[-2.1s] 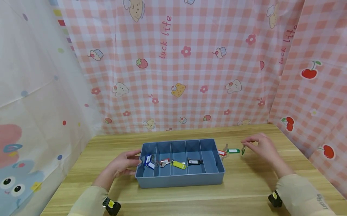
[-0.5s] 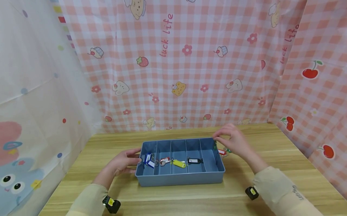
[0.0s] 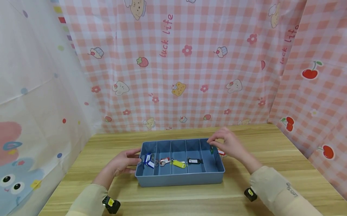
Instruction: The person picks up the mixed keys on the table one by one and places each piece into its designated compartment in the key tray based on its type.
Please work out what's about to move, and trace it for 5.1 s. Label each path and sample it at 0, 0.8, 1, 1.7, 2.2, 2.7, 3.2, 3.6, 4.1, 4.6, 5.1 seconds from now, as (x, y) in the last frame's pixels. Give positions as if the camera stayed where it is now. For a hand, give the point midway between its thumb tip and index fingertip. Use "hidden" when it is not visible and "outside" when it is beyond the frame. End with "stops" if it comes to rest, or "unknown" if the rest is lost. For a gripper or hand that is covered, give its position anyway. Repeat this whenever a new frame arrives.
key with green tag: (211, 149) (212, 153) (212, 154) (209, 161) stops
right hand: (206, 141) (206, 145) (206, 145) (205, 145) (208, 144) (216, 142) (222, 140) (224, 140) (226, 143) stops

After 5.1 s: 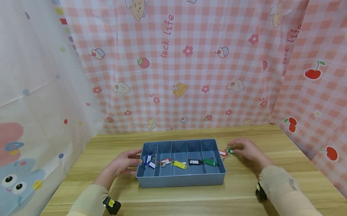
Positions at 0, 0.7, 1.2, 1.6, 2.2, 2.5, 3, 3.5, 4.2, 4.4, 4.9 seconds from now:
key with green tag: (231, 151) (230, 151) (230, 150) (232, 150) (238, 151) (238, 151) (236, 151) (234, 151) (229, 146) (228, 145) (222, 145)
right hand: (227, 146) (225, 148) (225, 149) (226, 148) (231, 145) (231, 144) (231, 143) (231, 142) (227, 138) (225, 136) (219, 136)

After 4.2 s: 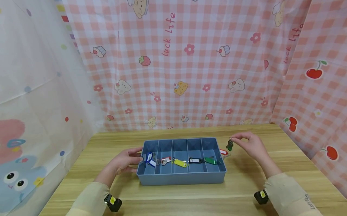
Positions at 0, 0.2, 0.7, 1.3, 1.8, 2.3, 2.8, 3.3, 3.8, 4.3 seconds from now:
key with green tag: (230, 145) (228, 144) (222, 144) (216, 149) (215, 154) (217, 157) (214, 168) stops
right hand: (228, 137) (226, 135) (220, 135) (213, 140) (211, 145) (212, 149) (210, 147) (212, 144) (216, 143) (221, 142)

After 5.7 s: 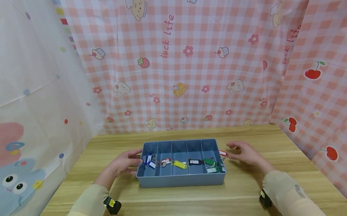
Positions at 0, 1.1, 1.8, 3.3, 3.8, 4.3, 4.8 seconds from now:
key with red tag: (223, 154) (223, 154) (223, 154) (224, 154) (228, 153) (227, 147) (221, 145)
right hand: (224, 149) (224, 152) (225, 153) (225, 149) (226, 145) (226, 140) (219, 136)

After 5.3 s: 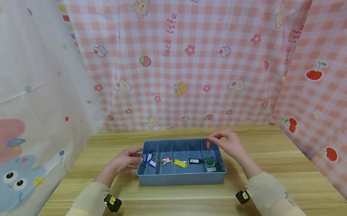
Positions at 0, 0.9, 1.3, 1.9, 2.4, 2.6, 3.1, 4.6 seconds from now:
key with red tag: (209, 145) (182, 151) (174, 154) (168, 155) (167, 155) (168, 155) (168, 159) (165, 169)
right hand: (207, 137) (181, 143) (173, 145) (166, 145) (165, 146) (166, 147) (165, 150) (182, 148)

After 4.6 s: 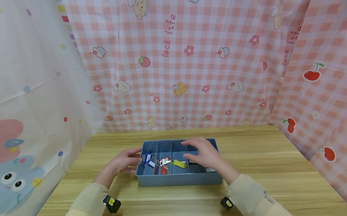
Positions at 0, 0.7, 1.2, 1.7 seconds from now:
right hand: (181, 148) (201, 150) (212, 149) unknown

